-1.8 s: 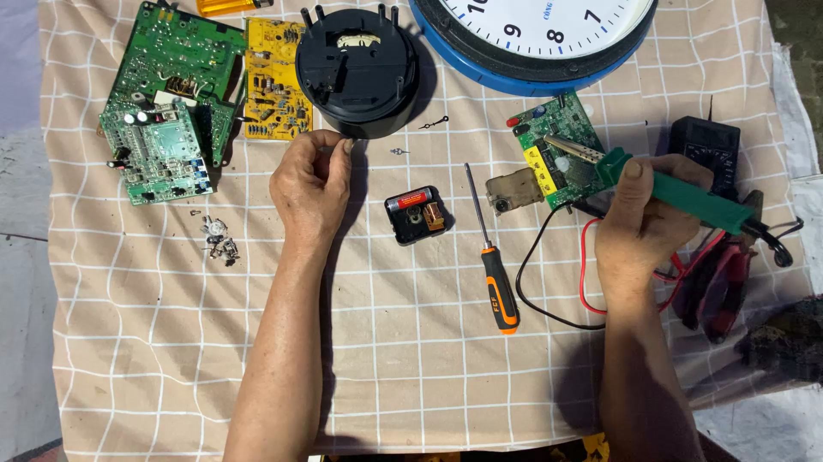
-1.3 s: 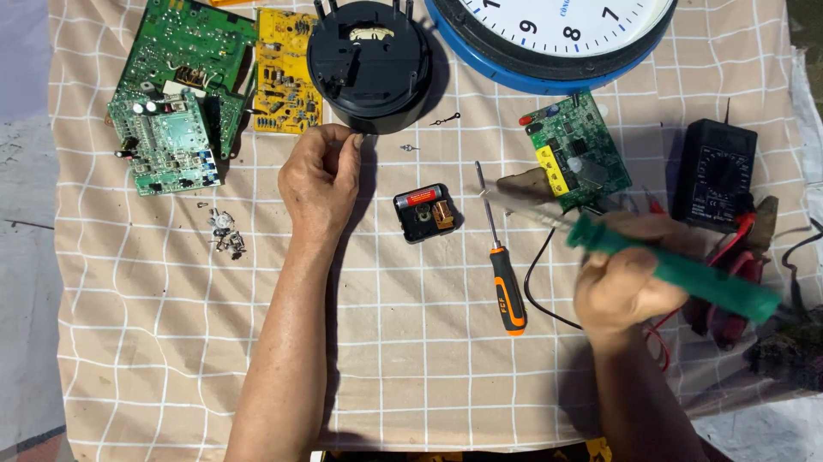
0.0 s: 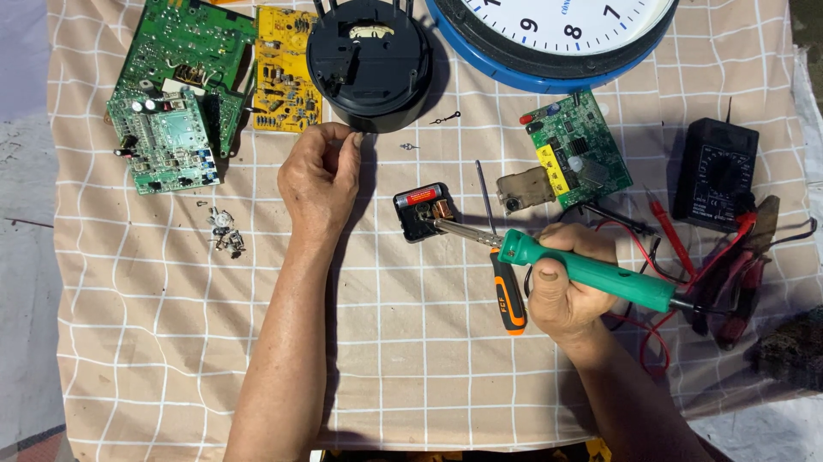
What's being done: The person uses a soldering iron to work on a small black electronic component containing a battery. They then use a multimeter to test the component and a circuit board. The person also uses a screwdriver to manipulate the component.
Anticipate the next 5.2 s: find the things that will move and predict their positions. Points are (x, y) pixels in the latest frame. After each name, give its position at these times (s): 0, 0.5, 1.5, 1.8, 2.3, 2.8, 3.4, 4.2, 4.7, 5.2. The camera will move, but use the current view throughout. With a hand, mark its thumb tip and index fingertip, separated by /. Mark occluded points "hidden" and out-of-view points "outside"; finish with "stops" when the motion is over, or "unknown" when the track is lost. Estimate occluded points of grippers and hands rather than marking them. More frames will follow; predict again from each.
green soldering iron: (553, 262) (682, 211) (661, 184) (660, 183) (694, 217) (676, 221) (661, 213) (661, 215) (694, 203) (662, 184)
right hand: (541, 261)/(551, 240) (692, 203)/(691, 196) (659, 168)/(648, 178) (658, 167)/(655, 173) (717, 206)/(697, 202) (695, 197)/(657, 214) (683, 194)/(654, 215) (682, 197)/(656, 212) (716, 194)/(706, 193) (648, 164)/(665, 174)

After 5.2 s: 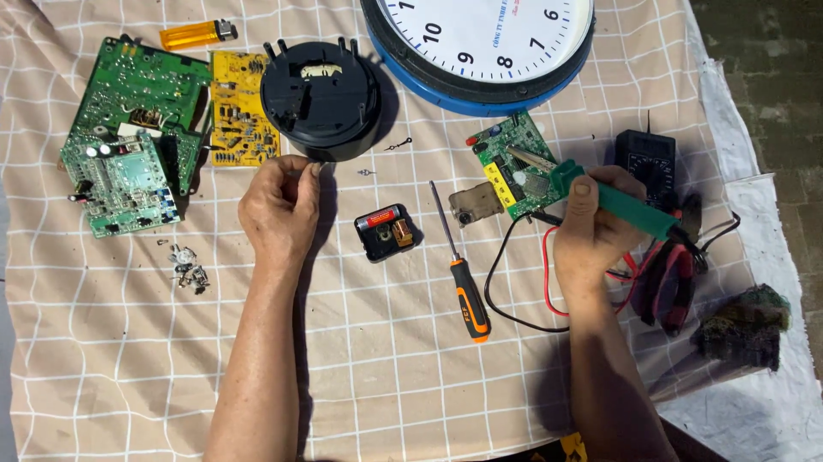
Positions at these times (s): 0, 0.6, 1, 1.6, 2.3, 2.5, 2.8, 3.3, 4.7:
green soldering iron: (594, 193) (587, 190) (585, 189) (611, 222) (596, 223) (597, 222) (596, 223) (597, 221) (582, 188)
right hand: (580, 176)/(595, 184) (579, 173)/(580, 182) (578, 170)/(577, 185) (619, 208)/(594, 222) (608, 205)/(588, 227) (607, 205)/(589, 226) (606, 203)/(588, 228) (610, 203)/(592, 221) (568, 174)/(581, 178)

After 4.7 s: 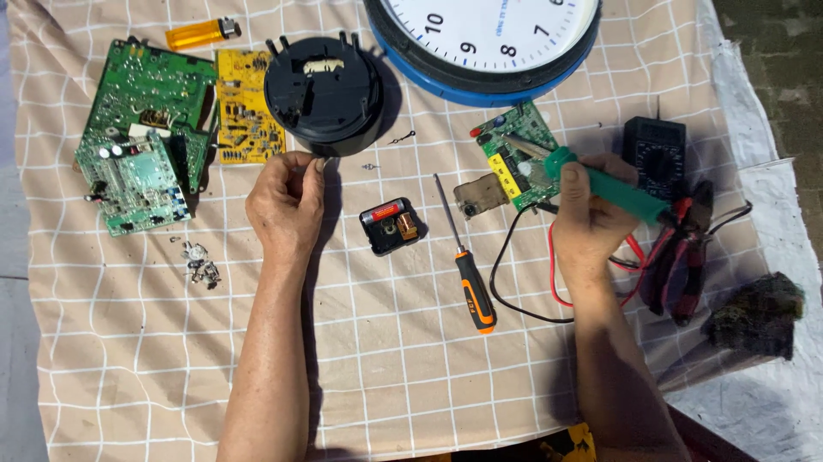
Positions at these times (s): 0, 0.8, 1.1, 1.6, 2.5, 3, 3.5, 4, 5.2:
green soldering iron: (588, 178) (550, 183) (578, 184) (503, 220) (507, 230) stops
red multimeter probe: (637, 233) (637, 233) (637, 233) (637, 233) (637, 233) (622, 223) (681, 231) (763, 234) (581, 161)
left hand: (316, 160)/(311, 161) (306, 166)/(302, 165) (300, 165)/(297, 170) (297, 162)/(291, 169) (304, 167)/(300, 170) (302, 167)/(300, 168) (308, 165)/(304, 169) stops
right hand: (573, 164)/(586, 169) (540, 168)/(550, 168) (562, 175)/(573, 163) (506, 234)/(508, 212) (705, 291)/(722, 278) (632, 241)/(637, 233) (658, 250)/(684, 236) (775, 271)/(755, 234) (583, 158)/(589, 151)

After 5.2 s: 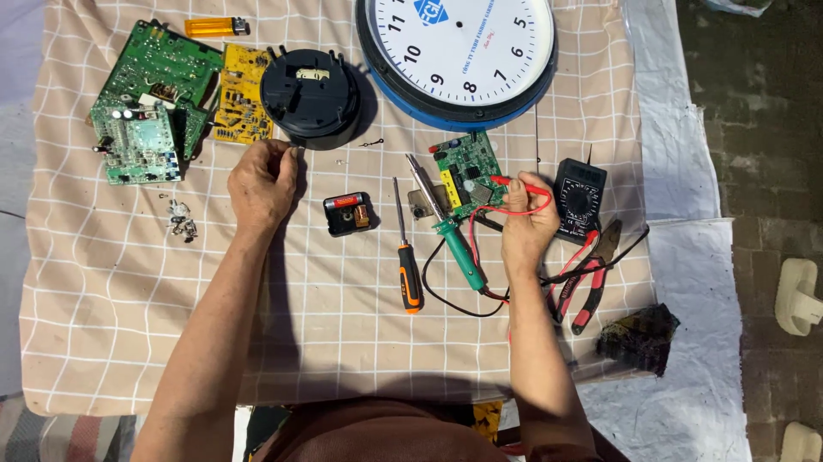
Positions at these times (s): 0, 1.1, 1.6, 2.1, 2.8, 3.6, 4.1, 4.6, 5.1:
red multimeter probe: (514, 184) (514, 184) (515, 183) (521, 184) (392, 203) (392, 211) stops
right hand: (518, 182)/(524, 177) (514, 182)/(522, 176) (514, 182)/(522, 176) (521, 186)/(532, 179) (395, 205)/(397, 195) (401, 203)/(399, 204) stops

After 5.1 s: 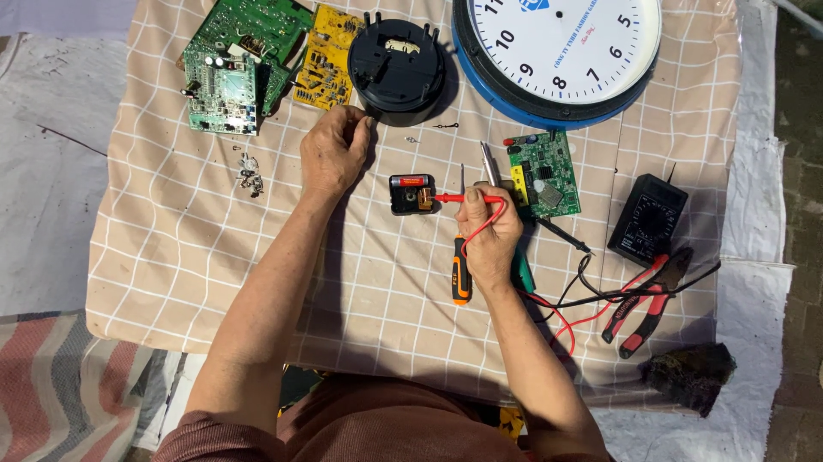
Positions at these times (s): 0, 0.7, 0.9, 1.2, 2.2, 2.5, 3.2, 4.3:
red multimeter probe: (460, 198) (488, 190) (555, 177) (607, 192) (574, 192) (575, 194) (573, 192) (545, 202)
left hand: (368, 121)/(364, 122) (369, 120)/(362, 120) (368, 121)/(363, 120) (368, 119)/(364, 120) (368, 118)/(363, 119) (368, 119)/(363, 118) (398, 224)/(368, 148) (418, 222)/(406, 167)
right hand: (473, 190)/(468, 194) (508, 186)/(505, 187) (576, 182)/(575, 177) (627, 194)/(625, 194) (588, 185)/(585, 190) (584, 186)/(585, 189) (582, 184)/(584, 187) (546, 205)/(554, 202)

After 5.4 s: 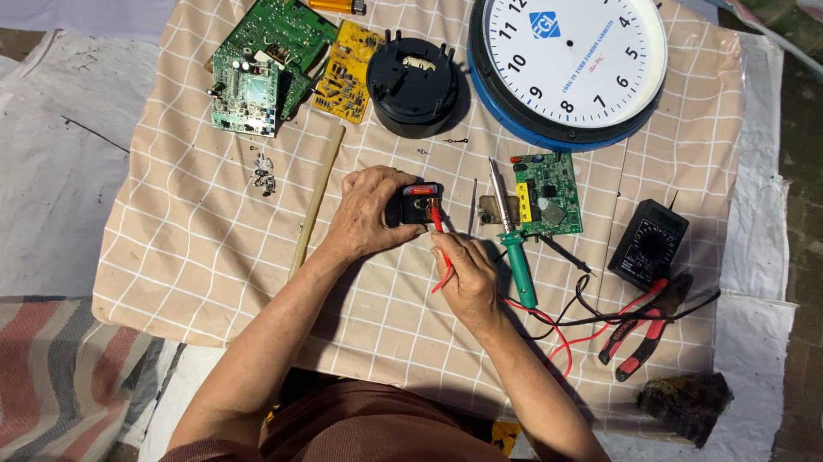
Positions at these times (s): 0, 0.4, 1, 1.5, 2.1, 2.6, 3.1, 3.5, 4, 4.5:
red multimeter probe: (437, 226) (431, 231) (432, 229) (432, 226) (434, 225) (434, 225) (463, 227) (587, 216) (561, 211) (559, 207)
right hand: (437, 245)/(431, 235) (430, 250)/(425, 237) (432, 252)/(429, 238) (431, 251)/(428, 237) (432, 250)/(430, 236) (431, 250)/(429, 235) (458, 245)/(463, 238) (598, 222)/(597, 216) (567, 209)/(570, 207) (560, 208)/(565, 202)

